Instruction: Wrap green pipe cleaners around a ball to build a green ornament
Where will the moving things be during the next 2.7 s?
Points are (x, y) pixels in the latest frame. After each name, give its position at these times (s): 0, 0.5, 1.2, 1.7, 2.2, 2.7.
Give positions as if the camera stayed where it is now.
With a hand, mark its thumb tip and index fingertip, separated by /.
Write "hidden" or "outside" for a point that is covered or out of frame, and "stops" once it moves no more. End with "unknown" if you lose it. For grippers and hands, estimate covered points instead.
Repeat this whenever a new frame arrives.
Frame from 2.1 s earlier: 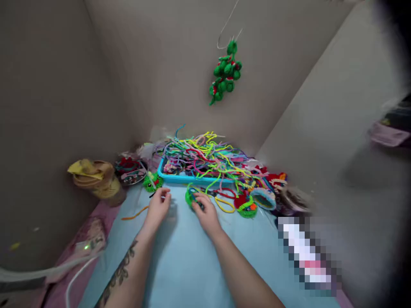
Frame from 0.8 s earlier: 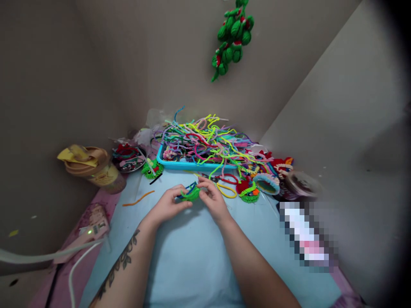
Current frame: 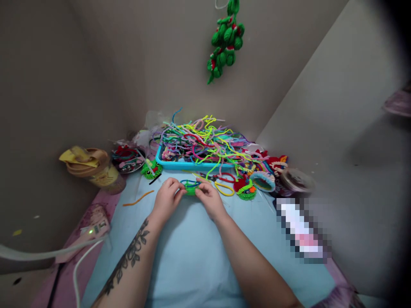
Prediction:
right hand: (196, 190)/(197, 192) (197, 190)/(198, 193) (196, 191)/(199, 195) (200, 188)/(200, 191) (199, 188)/(199, 191) (201, 186)/(200, 180)

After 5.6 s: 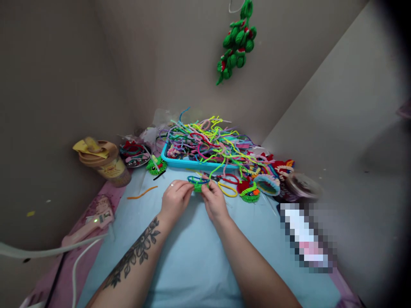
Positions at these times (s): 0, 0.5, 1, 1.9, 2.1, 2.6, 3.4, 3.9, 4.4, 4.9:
left hand: (192, 190)/(195, 187) (188, 184)/(189, 185) (190, 187)/(193, 185) (189, 186)/(191, 186) (190, 188)/(192, 189) (190, 188)/(190, 190) (190, 186)/(188, 184) (190, 187)/(187, 186) (190, 190)/(191, 188) (198, 191)/(193, 175)

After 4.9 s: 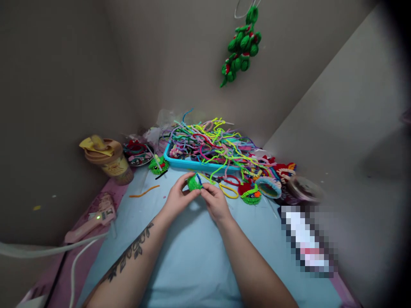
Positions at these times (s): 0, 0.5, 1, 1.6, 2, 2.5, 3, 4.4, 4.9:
green pipe-cleaner ornament with blue rim: (195, 183) (201, 192) (197, 188) stops
left hand: (200, 190)/(195, 175) (202, 195)/(203, 181) (199, 192)/(196, 178) (197, 189)/(194, 178) (197, 189)/(193, 177) (197, 190)/(195, 178) (196, 187)/(193, 178) (202, 200)/(202, 181) (203, 199)/(202, 178)
right hand: (201, 189)/(200, 188) (206, 186)/(206, 185) (203, 191)/(203, 191) (203, 191)/(199, 189) (202, 193)/(200, 192) (200, 192)/(201, 190) (202, 191)/(206, 179) (208, 185)/(208, 185) (204, 188)/(205, 191)

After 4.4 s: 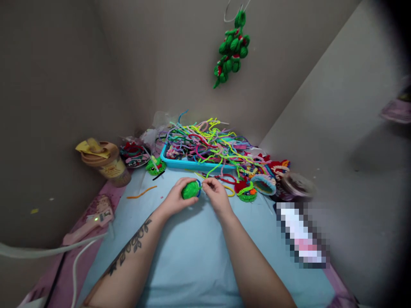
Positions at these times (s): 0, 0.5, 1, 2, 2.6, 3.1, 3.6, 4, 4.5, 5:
green pipe-cleaner ornament with blue rim: (191, 190) (192, 187) (192, 187) (186, 188) (199, 186) (195, 187) (196, 187) (189, 190) (182, 181) (182, 182)
left hand: (198, 200)/(197, 181) (198, 198)/(197, 178) (198, 197)/(198, 179) (179, 178)/(181, 171) (190, 188)/(191, 178) (188, 189)/(191, 177) (187, 187)/(188, 174) (194, 191)/(191, 177) (174, 174)/(181, 174) (174, 174)/(181, 170)
right hand: (203, 184)/(203, 184) (199, 187)/(201, 191) (200, 188)/(201, 187) (199, 192)/(197, 186) (207, 182)/(210, 180) (205, 186)/(206, 179) (205, 189)/(207, 181) (192, 195)/(195, 187) (226, 166)/(226, 164) (224, 165)/(220, 166)

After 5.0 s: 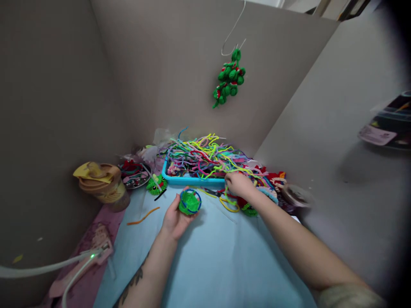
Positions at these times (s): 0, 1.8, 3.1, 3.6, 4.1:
green pipe-cleaner ornament with blue rim: (189, 202) (185, 198) (183, 197) stops
left hand: (181, 194)/(187, 188) (181, 200)/(180, 185) stops

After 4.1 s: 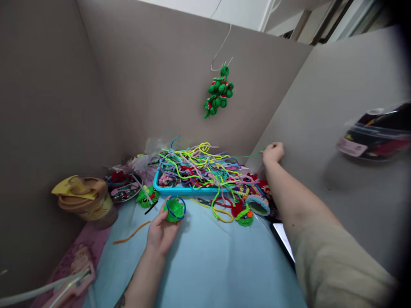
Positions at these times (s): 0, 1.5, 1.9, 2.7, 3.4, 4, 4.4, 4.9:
green pipe-cleaner ornament with blue rim: (175, 209) (189, 219) (194, 222) (189, 219) (186, 217) (192, 220) (199, 223) (200, 224)
green pipe cleaner: (245, 156) (200, 199) (218, 198) (216, 202) (218, 199) (230, 215) stops
left hand: (169, 211)/(168, 199) (195, 224)/(191, 208) (201, 229)/(195, 212) (195, 224)/(190, 209) (192, 222)/(186, 207) (200, 226)/(193, 210) (206, 233)/(200, 215) (197, 224)/(195, 209)
right hand: (269, 138)/(266, 137) (210, 229)/(201, 223) (223, 219)/(221, 209) (204, 228)/(199, 225) (207, 215)/(205, 215) (217, 219)/(211, 216) (208, 224)/(207, 223) (209, 226)/(206, 227)

